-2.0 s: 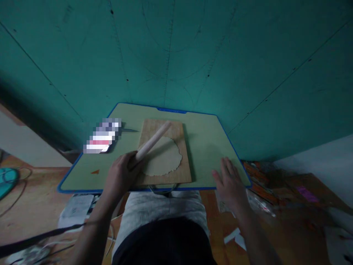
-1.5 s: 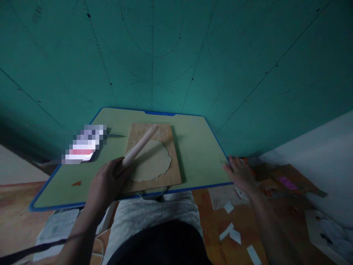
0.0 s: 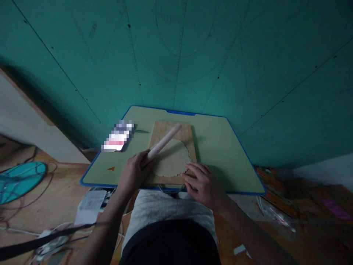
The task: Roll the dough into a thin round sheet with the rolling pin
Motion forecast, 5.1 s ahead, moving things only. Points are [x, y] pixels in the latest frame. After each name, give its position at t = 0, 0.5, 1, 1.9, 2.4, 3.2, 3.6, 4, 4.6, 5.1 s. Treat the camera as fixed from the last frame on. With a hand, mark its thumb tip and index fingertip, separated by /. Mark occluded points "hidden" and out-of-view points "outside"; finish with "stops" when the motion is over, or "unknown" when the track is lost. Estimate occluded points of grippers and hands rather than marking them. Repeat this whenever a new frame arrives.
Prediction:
right hand: [188, 181]/[181, 176] [186, 181]/[179, 175] [189, 181]/[181, 176] [191, 174]/[185, 171] [191, 176]/[184, 171] [186, 188]/[184, 168] [188, 183]/[188, 167] [188, 186]/[187, 172] [190, 177]/[190, 164] [186, 178]/[184, 163]

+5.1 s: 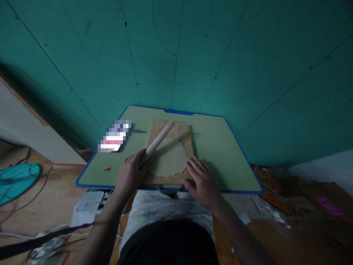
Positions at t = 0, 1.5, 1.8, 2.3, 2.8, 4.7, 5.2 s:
right hand: [184, 178]/[183, 162] [190, 178]/[193, 162] [185, 183]/[186, 164] [189, 184]/[194, 164] [185, 182]/[191, 157] [245, 174]/[247, 164] [231, 173]/[232, 163]

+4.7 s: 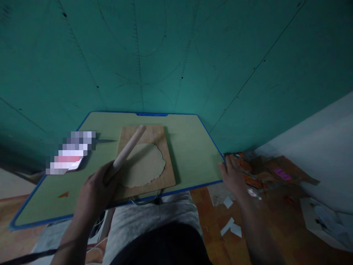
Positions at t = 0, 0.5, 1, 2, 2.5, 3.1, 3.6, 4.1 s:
wooden rolling pin: [126, 151] [126, 150] [127, 151] [127, 150] [128, 150] [127, 148] [123, 147] [104, 145]
left hand: [118, 173]/[117, 165] [117, 174]/[115, 165] [119, 173]/[116, 165] [120, 172]/[118, 163] [120, 172]/[118, 163] [119, 172]/[118, 163] [116, 172]/[116, 163] [104, 169]/[103, 162]
right hand: [219, 165]/[220, 156] [208, 166]/[208, 157] [207, 164]/[208, 155] [171, 179]/[166, 167] [168, 179]/[162, 173] [168, 177]/[163, 166] [165, 180]/[162, 168] [152, 190]/[147, 178]

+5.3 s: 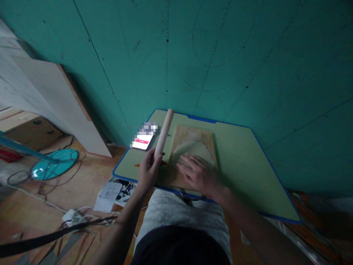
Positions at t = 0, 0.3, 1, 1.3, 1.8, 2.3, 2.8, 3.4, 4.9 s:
wooden rolling pin: [163, 135] [164, 135] [166, 137] [168, 137] [169, 138] stops
flat round dough sheet: [192, 159] [193, 160] [193, 164] [193, 164] [194, 165] [194, 165] [195, 165] [193, 168] [198, 167]
right hand: [185, 172]/[176, 165] [181, 176]/[185, 155] [181, 157]/[181, 149] [179, 161]/[181, 147] [180, 182]/[183, 161] [181, 186]/[182, 162] [173, 211]/[164, 187] [181, 173]/[188, 153] [205, 154]/[211, 162]

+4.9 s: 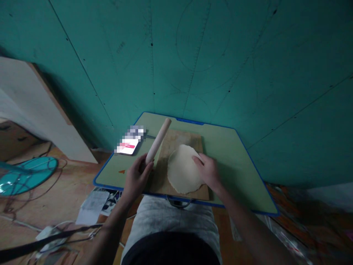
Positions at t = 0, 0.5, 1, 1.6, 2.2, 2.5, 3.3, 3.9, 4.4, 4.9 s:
wooden rolling pin: [157, 143] [158, 142] [159, 142] [160, 143] [160, 143] [159, 143] [159, 145] [175, 167] [178, 158] [176, 153]
flat round dough sheet: [185, 169] [186, 169] [184, 171] [184, 173] [181, 177] [181, 174] [180, 165] stops
left hand: [153, 162]/[150, 156] [153, 163]/[151, 156] [153, 162]/[151, 156] [154, 163]/[151, 156] [154, 163]/[152, 156] [153, 163]/[152, 156] [154, 163]/[151, 156] [161, 169]/[169, 163] [177, 155]/[174, 144] [177, 145]/[177, 136]
right hand: [192, 156]/[198, 164] [192, 161]/[192, 160] [194, 167]/[189, 152] [193, 166]/[192, 166] [191, 172]/[195, 175] [190, 169]/[195, 172] [191, 163]/[192, 164] [200, 153]/[192, 147] [198, 151]/[194, 144] [196, 144]/[194, 140]

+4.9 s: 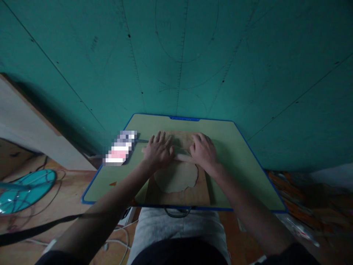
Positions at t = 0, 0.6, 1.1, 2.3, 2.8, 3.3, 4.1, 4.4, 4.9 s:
wooden rolling pin: [172, 155] [172, 151] [168, 172] [169, 154] [169, 161] [171, 172] [167, 176] [162, 164] [172, 178]
left hand: [172, 147]/[171, 137] [176, 140]/[173, 131] [171, 181]/[169, 162] [172, 148]/[165, 139] [175, 160]/[167, 148] [182, 192]/[174, 169] [171, 192]/[176, 174] [167, 173]/[164, 160] [184, 205]/[177, 179]
right hand: [193, 144]/[190, 139] [192, 139]/[192, 137] [185, 167]/[185, 157] [181, 141]/[182, 135] [182, 152]/[183, 142] [195, 173]/[190, 156] [175, 161]/[173, 151] [164, 145]/[163, 143] [181, 166]/[175, 156]

